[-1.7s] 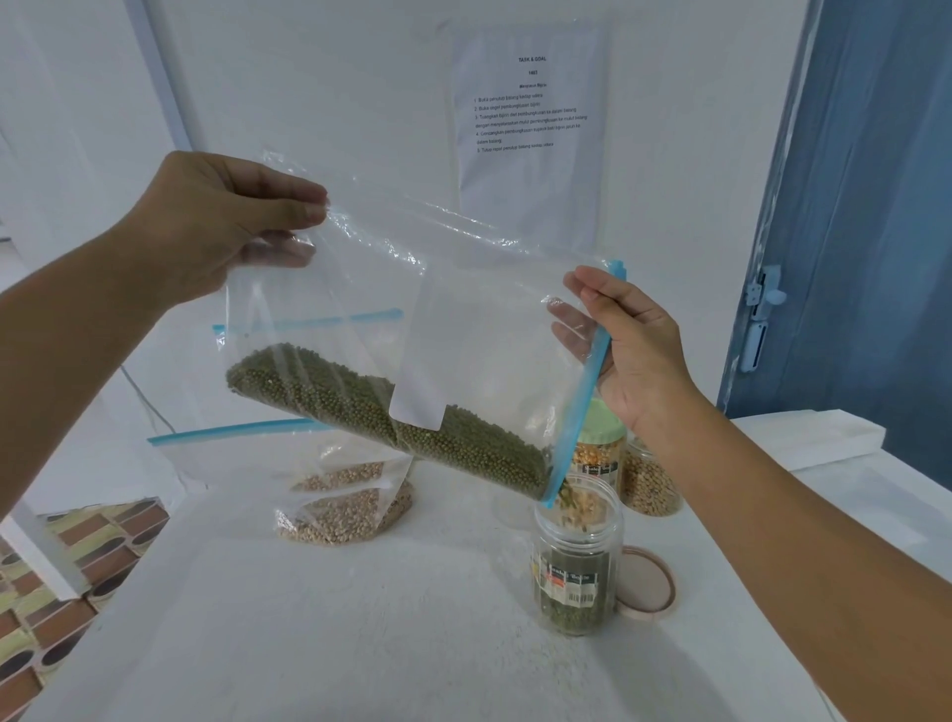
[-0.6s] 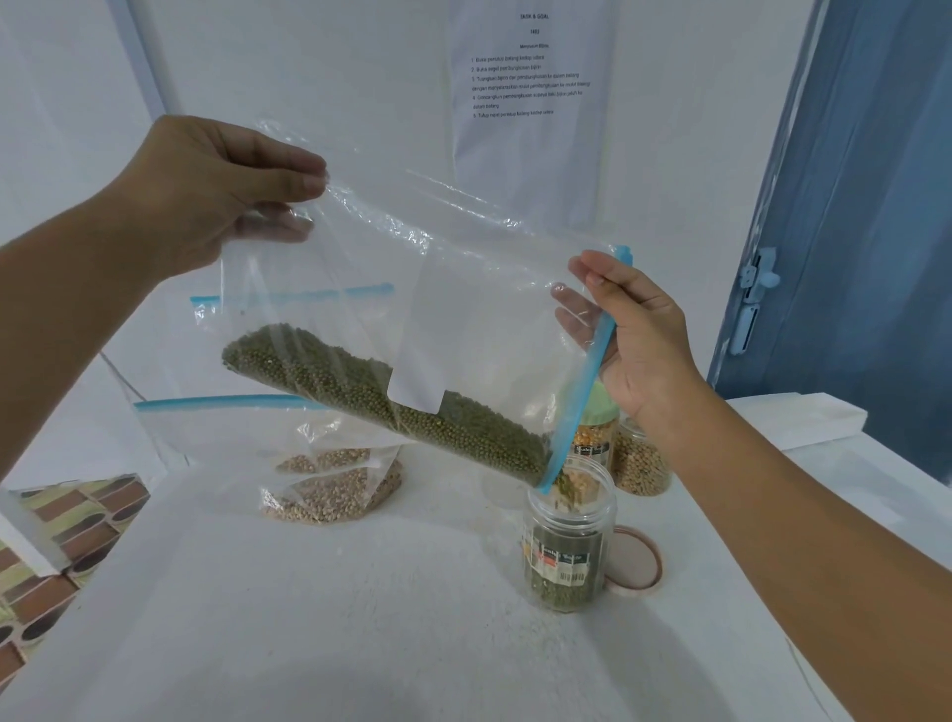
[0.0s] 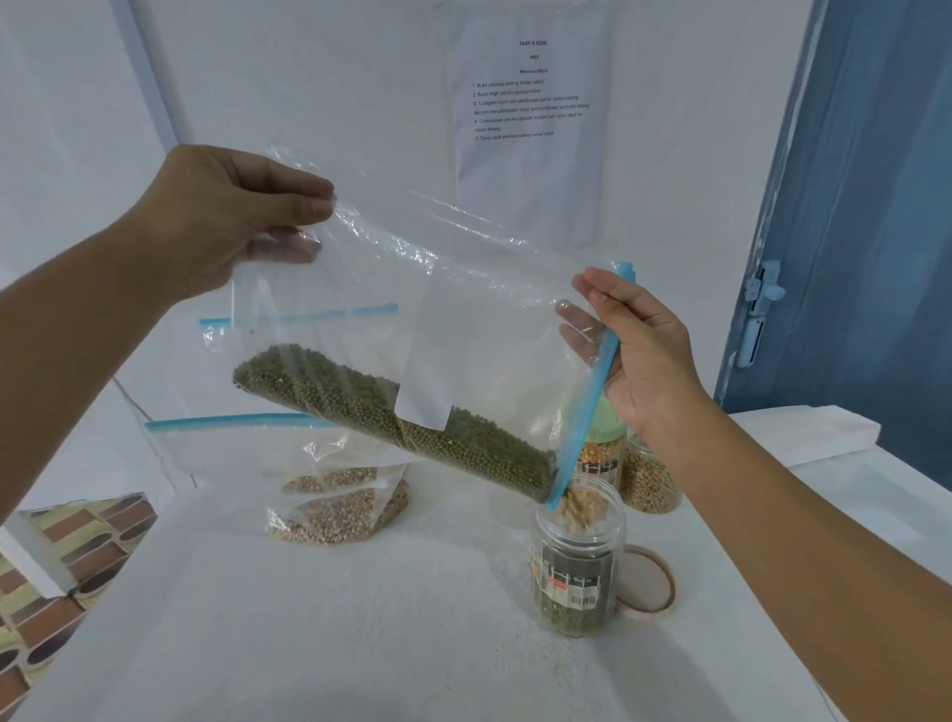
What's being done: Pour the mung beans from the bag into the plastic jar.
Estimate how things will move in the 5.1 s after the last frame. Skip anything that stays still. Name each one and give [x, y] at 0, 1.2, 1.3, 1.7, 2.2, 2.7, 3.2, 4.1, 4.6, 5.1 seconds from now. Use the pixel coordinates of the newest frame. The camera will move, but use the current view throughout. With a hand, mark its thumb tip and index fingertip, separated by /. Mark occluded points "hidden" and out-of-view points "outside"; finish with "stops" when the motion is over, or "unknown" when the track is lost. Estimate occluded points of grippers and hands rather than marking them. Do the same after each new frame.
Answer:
left hand: [323, 209]/[323, 192] [317, 203]/[320, 181] [318, 202]/[320, 180] [323, 201]/[323, 183] [325, 197]/[325, 177] [334, 194]/[333, 173] [335, 193]/[331, 172] [336, 187]/[335, 166] stops

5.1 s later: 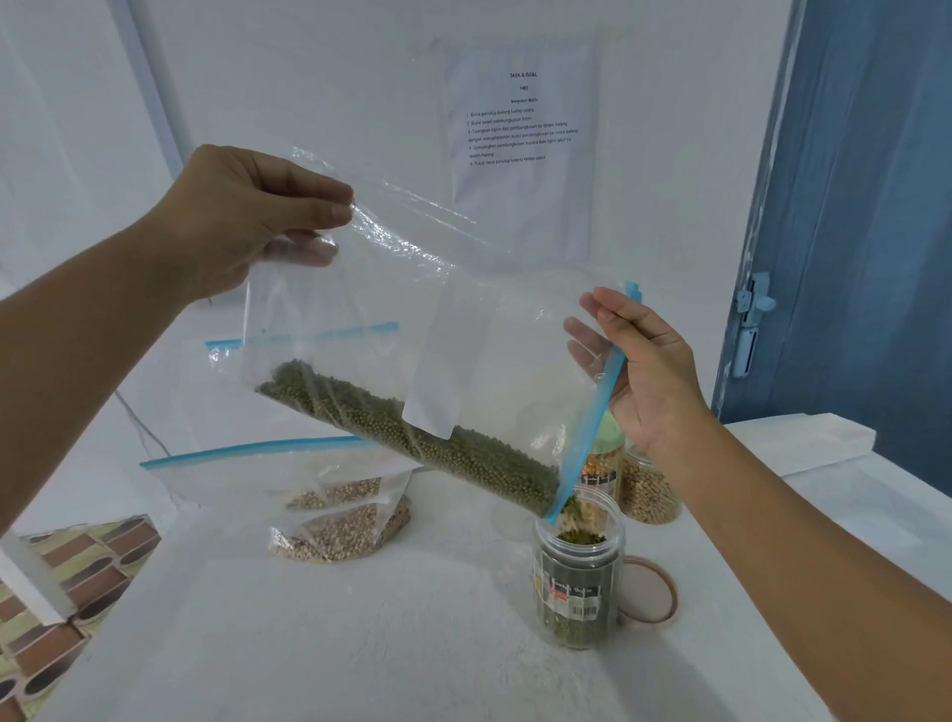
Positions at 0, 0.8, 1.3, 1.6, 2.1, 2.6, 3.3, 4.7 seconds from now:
left hand: [344, 216]/[343, 197] [344, 217]/[342, 197] [353, 216]/[351, 196] [358, 214]/[356, 194] [359, 214]/[355, 194] [365, 215]/[359, 192] stops
right hand: [599, 317]/[595, 297] [601, 317]/[597, 297] [608, 323]/[602, 303] [612, 323]/[606, 304] [609, 322]/[604, 303] [612, 324]/[606, 308] stops

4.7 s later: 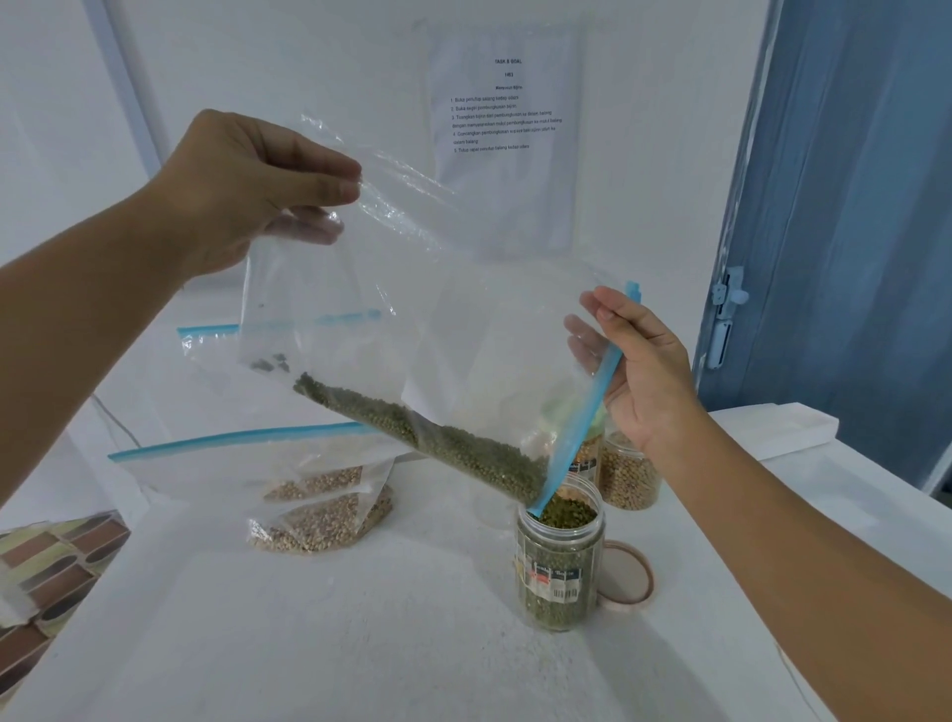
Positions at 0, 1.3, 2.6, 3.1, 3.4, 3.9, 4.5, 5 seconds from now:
zip bag of green mung beans: [428, 345] [438, 396] [431, 477] [434, 503] [445, 532] [441, 534] [414, 540] [407, 546]
left hand: [351, 192]/[347, 170] [381, 276]/[376, 257] [314, 470]/[307, 442] [320, 497]/[309, 461] [458, 526]/[458, 482] [449, 465]/[471, 463] [453, 436]/[475, 424] [429, 432]/[448, 421]
right hand: [598, 317]/[594, 297] [603, 350]/[597, 334] [552, 360]/[543, 349] [542, 375]/[531, 364] [540, 386]/[525, 378] [558, 466]/[537, 448] [552, 481]/[534, 459] [551, 491]/[524, 448]

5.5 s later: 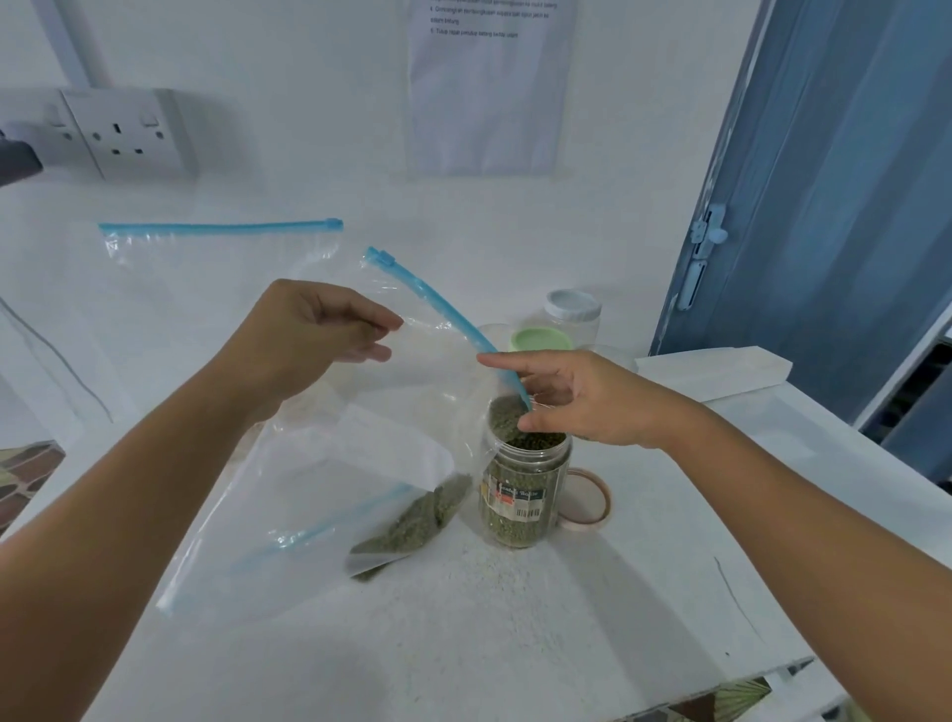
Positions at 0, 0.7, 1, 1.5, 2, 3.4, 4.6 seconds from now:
left hand: [369, 332]/[391, 323] [369, 333]/[390, 324] [367, 335]/[388, 324] [357, 332]/[378, 323] [358, 338]/[379, 328] [333, 339]/[350, 328] [321, 346]/[335, 336]
right hand: [519, 428]/[477, 355] [525, 423]/[474, 348] [519, 432]/[475, 347] [529, 419]/[470, 338] [529, 423]/[469, 344] [533, 404]/[464, 347] [527, 401]/[464, 347]

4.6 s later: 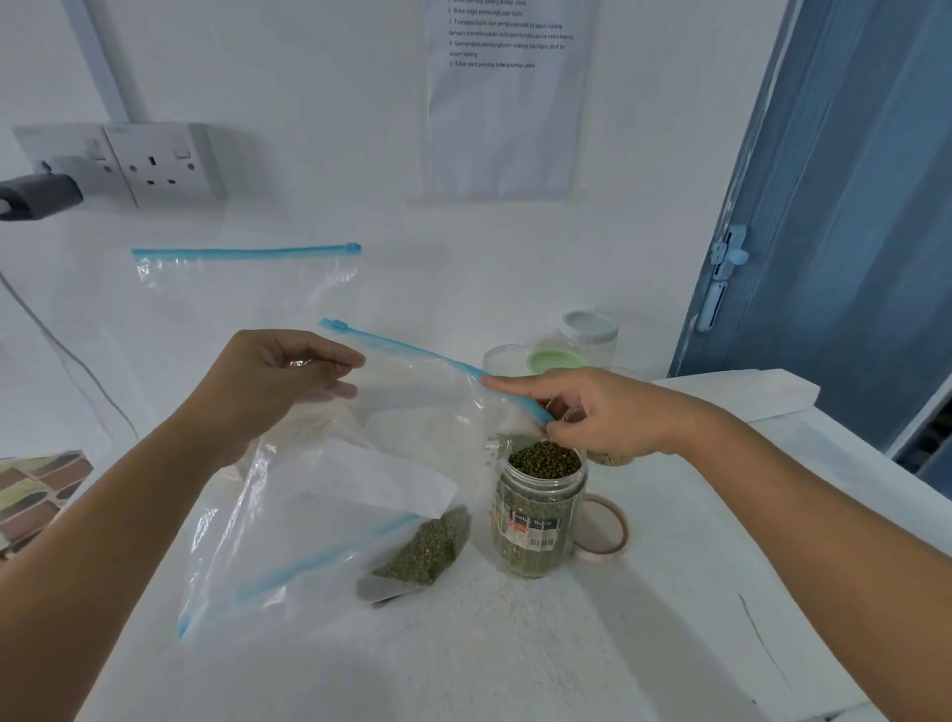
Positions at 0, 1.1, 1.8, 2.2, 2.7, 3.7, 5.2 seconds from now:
zip bag of green mung beans: [372, 479] [355, 480] [345, 478] [339, 476] [331, 467] [322, 467] [319, 535]
left hand: [337, 371]/[351, 361] [289, 382]/[306, 369] [267, 385]/[280, 361] [230, 382]/[247, 359] [218, 375]/[228, 356] [204, 419]/[223, 393] [199, 422]/[105, 355]
right hand: [542, 428]/[478, 373] [515, 382]/[482, 372] [505, 366]/[471, 368] [481, 360]/[459, 342] [470, 338]/[455, 316] [421, 389]/[396, 371] [438, 378]/[430, 335]

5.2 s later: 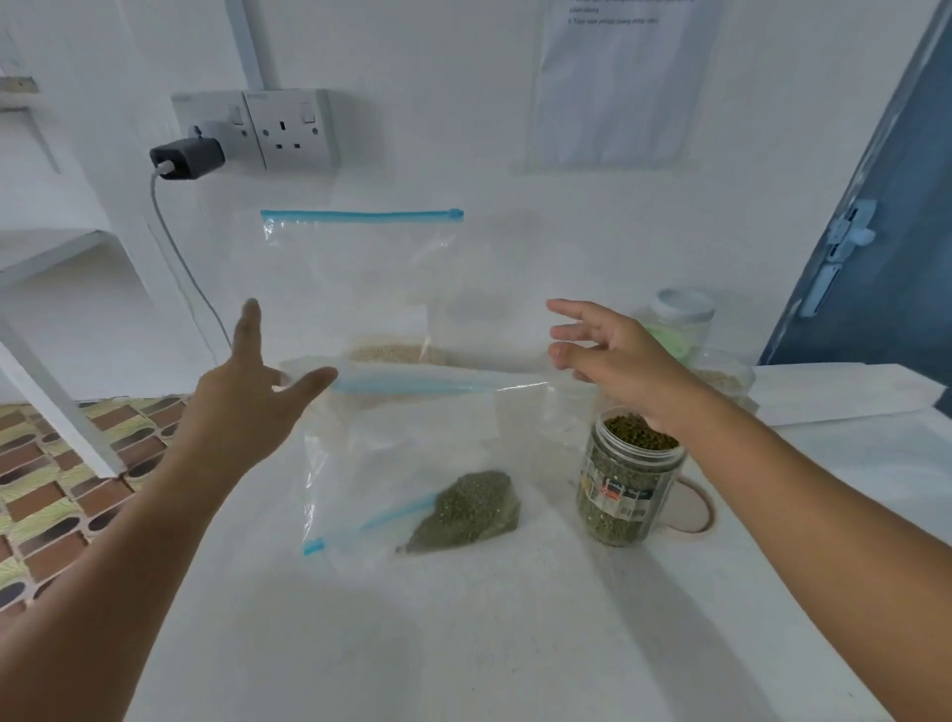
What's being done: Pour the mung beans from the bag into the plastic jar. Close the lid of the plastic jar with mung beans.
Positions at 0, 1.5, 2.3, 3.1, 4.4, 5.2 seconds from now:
clear plastic jar with mung beans: [628, 478] [640, 489] [642, 487] [637, 487] [615, 475] [505, 404]
pink jar lid: [684, 506] [662, 420] [660, 427] [662, 428] [631, 421] [507, 354]
left hand: [332, 369]/[256, 303] [694, 490]/[633, 417] [678, 493]/[618, 415] [677, 493]/[619, 417] [651, 475]/[598, 413] [533, 390]/[480, 363]
right hand: [549, 345]/[542, 302] [651, 454]/[621, 376] [658, 474]/[614, 389] [680, 466]/[659, 400] [644, 398]/[616, 389] [572, 425]/[572, 388]

